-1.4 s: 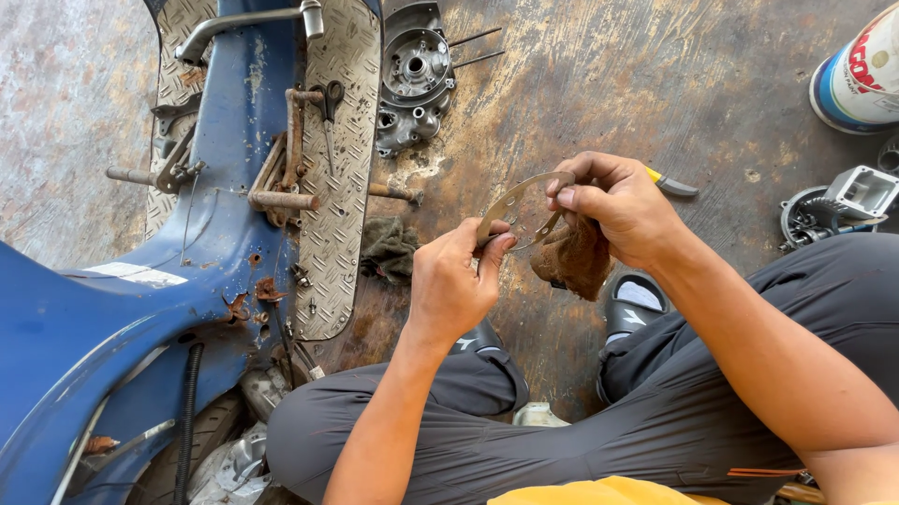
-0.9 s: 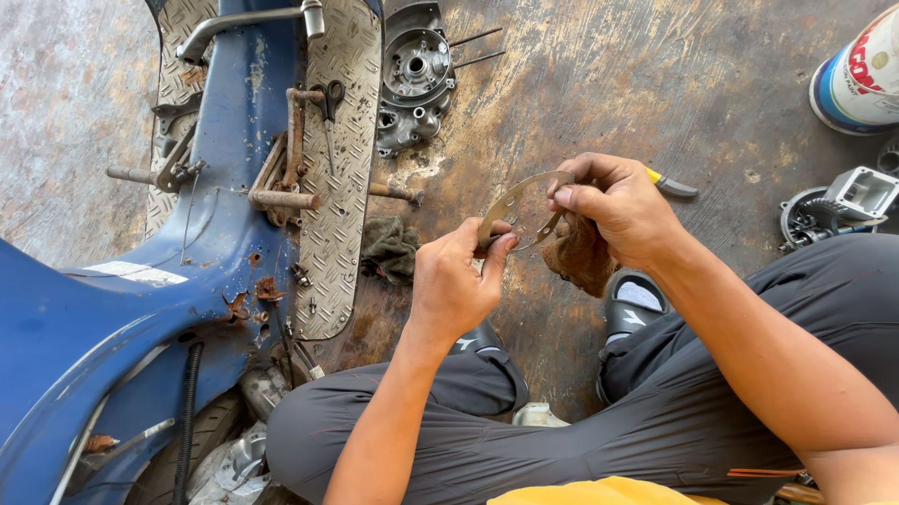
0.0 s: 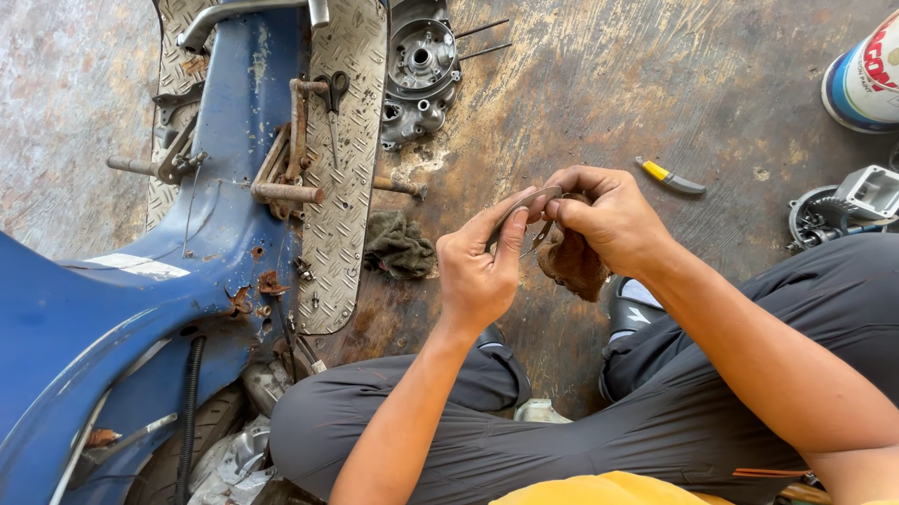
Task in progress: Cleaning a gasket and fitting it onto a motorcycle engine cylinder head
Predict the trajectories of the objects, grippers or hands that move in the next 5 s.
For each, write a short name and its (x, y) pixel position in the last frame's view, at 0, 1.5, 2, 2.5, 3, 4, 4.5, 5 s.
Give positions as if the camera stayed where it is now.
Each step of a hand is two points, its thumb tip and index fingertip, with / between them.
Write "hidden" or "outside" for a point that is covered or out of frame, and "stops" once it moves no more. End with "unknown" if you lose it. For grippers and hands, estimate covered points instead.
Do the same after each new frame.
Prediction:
tan ring-shaped gasket: (524, 220) (526, 220) (525, 229) (527, 228) (528, 229) (526, 233) (527, 228) (520, 241)
brown rag: (573, 261) (572, 258) (581, 246) (573, 243) (575, 242) (578, 242) (583, 248) (583, 254)
left hand: (522, 213)/(535, 191) (518, 213)/(531, 191) (515, 215)/(529, 195) (520, 217)/(533, 197) (522, 217)/(533, 198) (529, 220)/(542, 199) (516, 211)/(530, 195) (462, 188)/(495, 203)
right hand: (547, 211)/(546, 205) (550, 209)/(544, 207) (557, 196)/(551, 186) (551, 207)/(546, 207) (555, 204)/(548, 206) (547, 217)/(549, 210) (569, 199)/(555, 202) (559, 226)/(554, 226)

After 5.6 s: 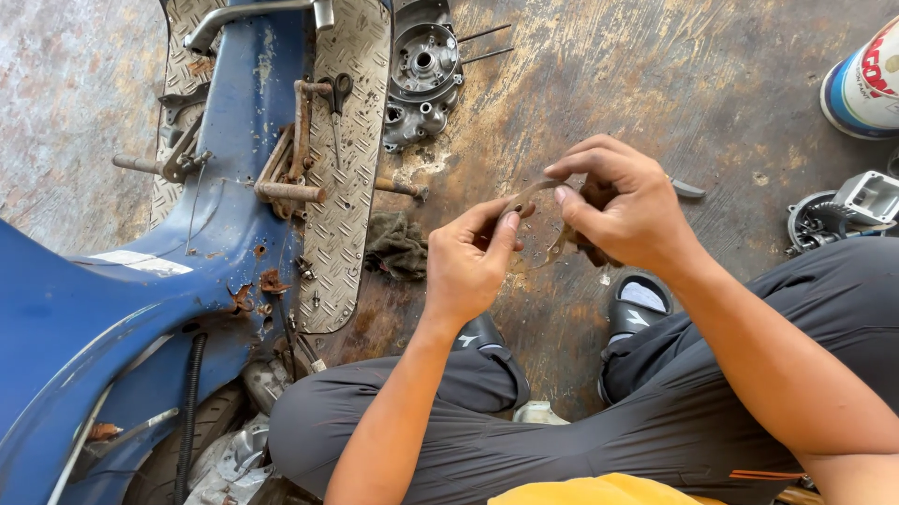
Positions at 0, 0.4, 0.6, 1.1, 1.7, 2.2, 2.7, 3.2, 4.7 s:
tan ring-shaped gasket: (534, 219) (526, 241) (527, 242) (528, 243) (527, 237) (529, 236) (523, 237) (526, 223) (521, 236)
brown rag: (594, 233) (575, 246) (574, 253) (581, 248) (578, 245) (591, 254) (588, 260) (594, 247) (574, 233)
left hand: (517, 220)/(522, 203) (523, 225)/(535, 208) (525, 227)/(537, 211) (521, 229)/(537, 215) (515, 228)/(531, 215) (509, 213)/(517, 194) (525, 221)/(536, 206) (454, 188)/(488, 185) (520, 219)/(530, 202)
right hand: (558, 199)/(550, 180) (542, 217)/(544, 210) (551, 212)/(548, 209) (546, 216)/(546, 215) (549, 211)/(541, 212) (561, 207)/(555, 212) (557, 216)/(551, 221) (569, 195)/(560, 196) (545, 210)/(539, 207)

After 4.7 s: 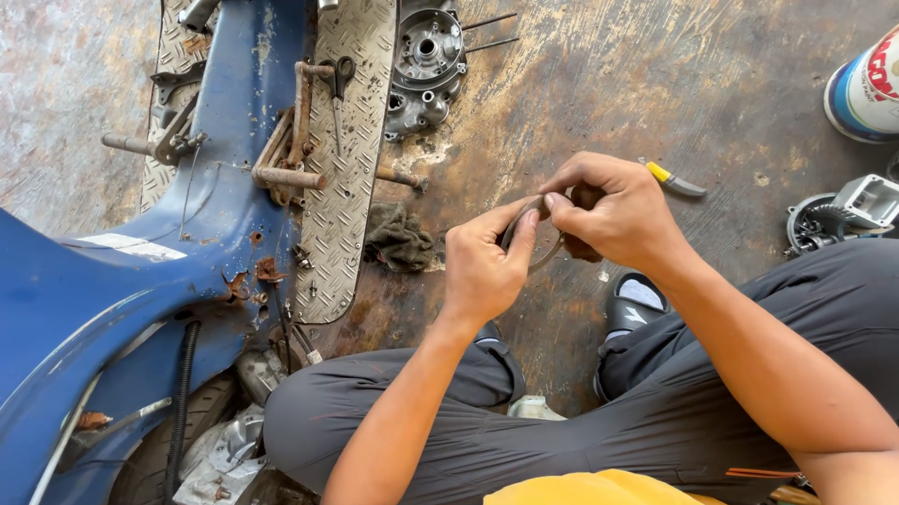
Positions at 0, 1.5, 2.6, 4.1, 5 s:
tan ring-shaped gasket: (530, 234) (532, 240) (599, 209) (702, 211) (695, 203)
brown rag: (583, 233) (580, 253) (614, 282) stops
left hand: (530, 217)/(541, 200) (534, 228)/(546, 208) (590, 167)/(585, 170) (587, 174)/(635, 174) (645, 230)/(645, 260)
right hand: (555, 209)/(549, 205) (547, 219)/(545, 212) (624, 186)/(617, 211) (777, 199)/(732, 212) (766, 203)/(723, 217)

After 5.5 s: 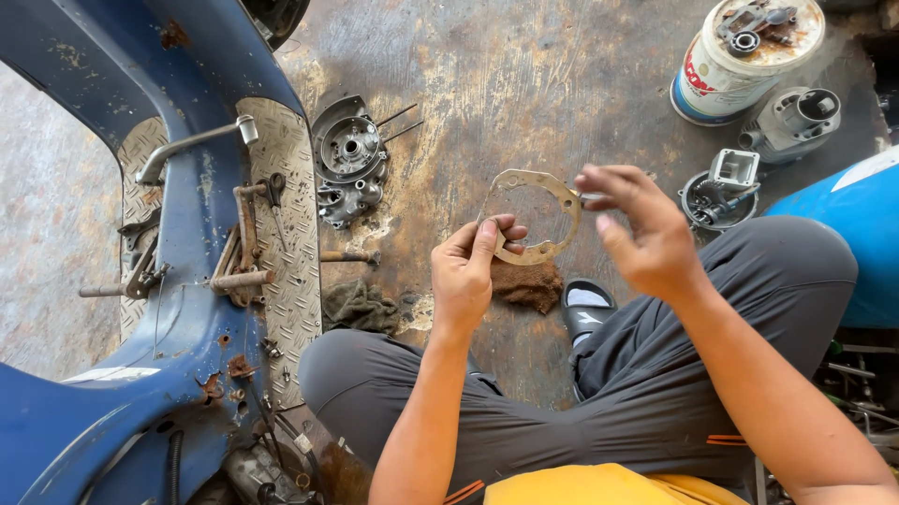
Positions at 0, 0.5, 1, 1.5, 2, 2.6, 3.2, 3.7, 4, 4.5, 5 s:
tan ring-shaped gasket: (531, 216) (544, 235) (549, 235) (547, 205) stops
left hand: (489, 224)/(509, 220) (510, 235)/(528, 236) (518, 231)/(532, 227) (526, 241)/(536, 253) (527, 241)/(541, 254) (521, 245)/(538, 251) (522, 246)/(537, 250) (526, 249)/(540, 246) stops
right hand: (600, 214)/(582, 170) (571, 214)/(563, 204) (563, 203)/(563, 214) (577, 199)/(565, 191) (553, 243)/(551, 228) stops

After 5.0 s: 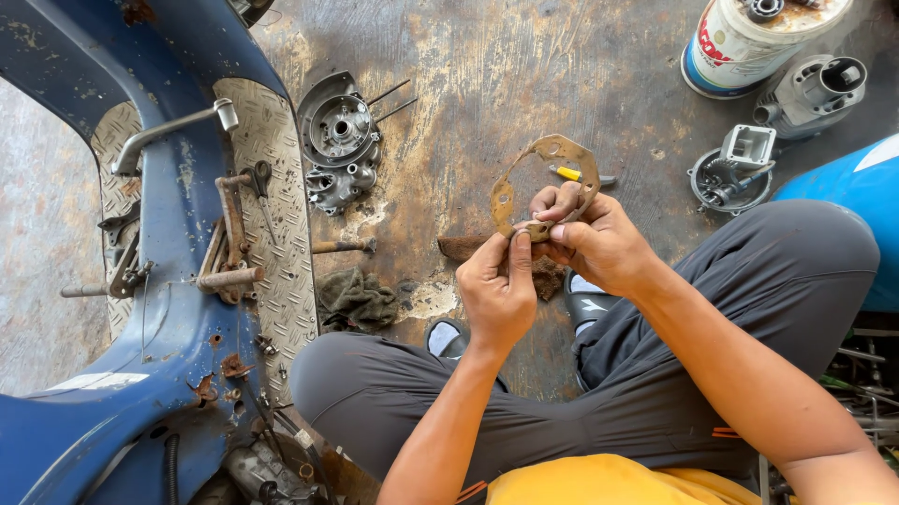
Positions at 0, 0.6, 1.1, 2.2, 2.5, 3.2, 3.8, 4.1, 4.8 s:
left hand: (517, 239)/(531, 232) (516, 240)/(533, 234) (520, 238)/(535, 231) (525, 231)/(541, 234) (519, 232)/(538, 238) (521, 236)/(527, 229) (514, 236)/(519, 229) (532, 234)/(535, 226) (540, 230)/(547, 238)

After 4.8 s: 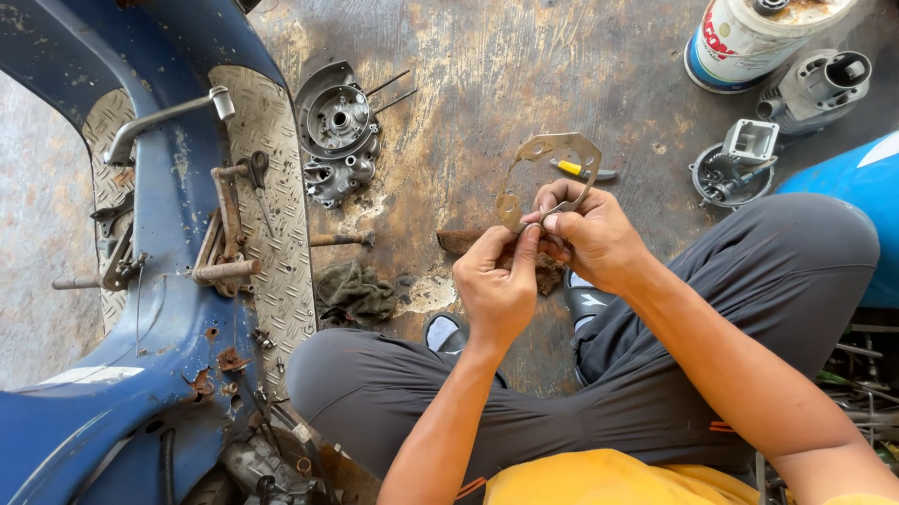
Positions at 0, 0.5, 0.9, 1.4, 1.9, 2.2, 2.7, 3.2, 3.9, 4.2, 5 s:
tan ring-shaped gasket: (548, 182) (548, 183) (536, 182) (525, 179) (530, 181) (531, 178) (534, 176) (534, 181) (535, 184) (536, 190) (540, 194)
left hand: (538, 226)/(545, 234) (533, 230)/(541, 235) (526, 235)/(531, 233) (525, 228)/(530, 228) (532, 229)/(540, 233) (526, 224)/(532, 223) (496, 217)/(492, 214) (495, 215)/(495, 212) (492, 220)/(496, 209) (492, 219)/(491, 215) (495, 223)/(493, 222)
right hand: (547, 221)/(548, 214) (547, 219)/(547, 213) (539, 224)/(542, 218) (541, 224)/(540, 216) (573, 189)/(553, 201) (560, 197)/(558, 213) (562, 199)/(561, 222) (557, 201)/(555, 219) stops

